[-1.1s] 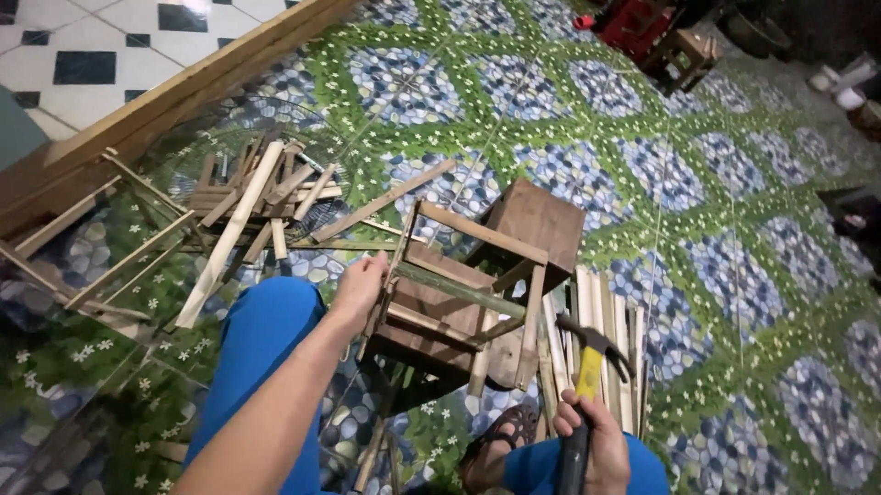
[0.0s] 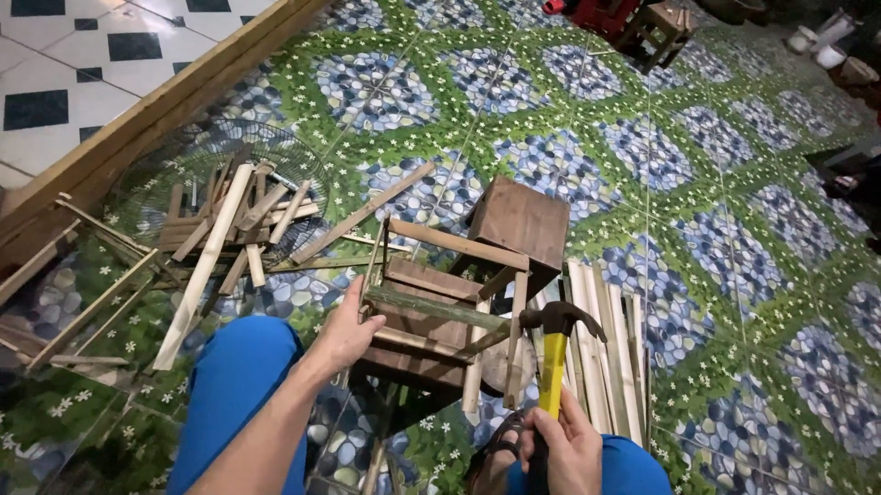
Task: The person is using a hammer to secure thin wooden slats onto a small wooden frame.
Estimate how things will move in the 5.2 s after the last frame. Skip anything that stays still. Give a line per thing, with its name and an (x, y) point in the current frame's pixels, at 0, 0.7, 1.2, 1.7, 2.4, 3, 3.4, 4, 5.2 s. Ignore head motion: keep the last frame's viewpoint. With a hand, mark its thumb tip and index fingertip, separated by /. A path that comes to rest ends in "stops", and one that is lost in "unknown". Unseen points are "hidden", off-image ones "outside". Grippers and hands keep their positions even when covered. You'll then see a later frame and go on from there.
yellow-handled claw hammer: (551, 385) (587, 381) (577, 391) (583, 331) (553, 297) (557, 304) (561, 308) (570, 328) (556, 373)
left hand: (378, 322)/(360, 275) (380, 334)/(365, 281) (387, 341)/(382, 289) (382, 268)/(372, 250) (392, 279)/(391, 271) (395, 279)/(393, 269) (395, 278)/(390, 267) (392, 281)/(382, 259) (390, 274)/(395, 273)
right hand: (539, 413)/(548, 377) (579, 402)/(565, 385) (569, 413)/(558, 394) (572, 353)/(566, 351) (543, 319)/(540, 302) (548, 327)/(546, 313) (552, 331)/(549, 317) (560, 350)/(558, 339) (546, 409)/(561, 382)

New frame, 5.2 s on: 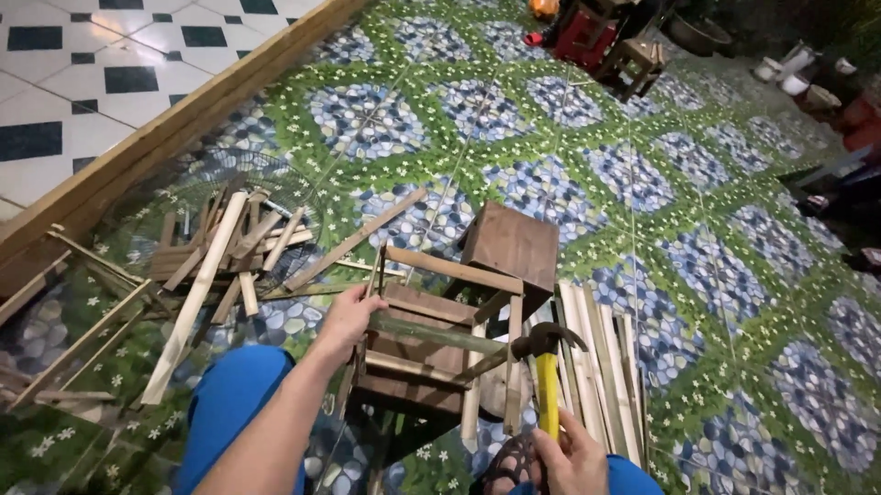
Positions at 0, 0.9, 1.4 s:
yellow-handled claw hammer: (548, 401) (563, 331) (556, 331)
left hand: (380, 305)/(385, 303) (376, 301)/(371, 270) (379, 303)/(373, 270)
right hand: (539, 440)/(554, 411) (555, 351)/(554, 333) (547, 352)/(549, 335)

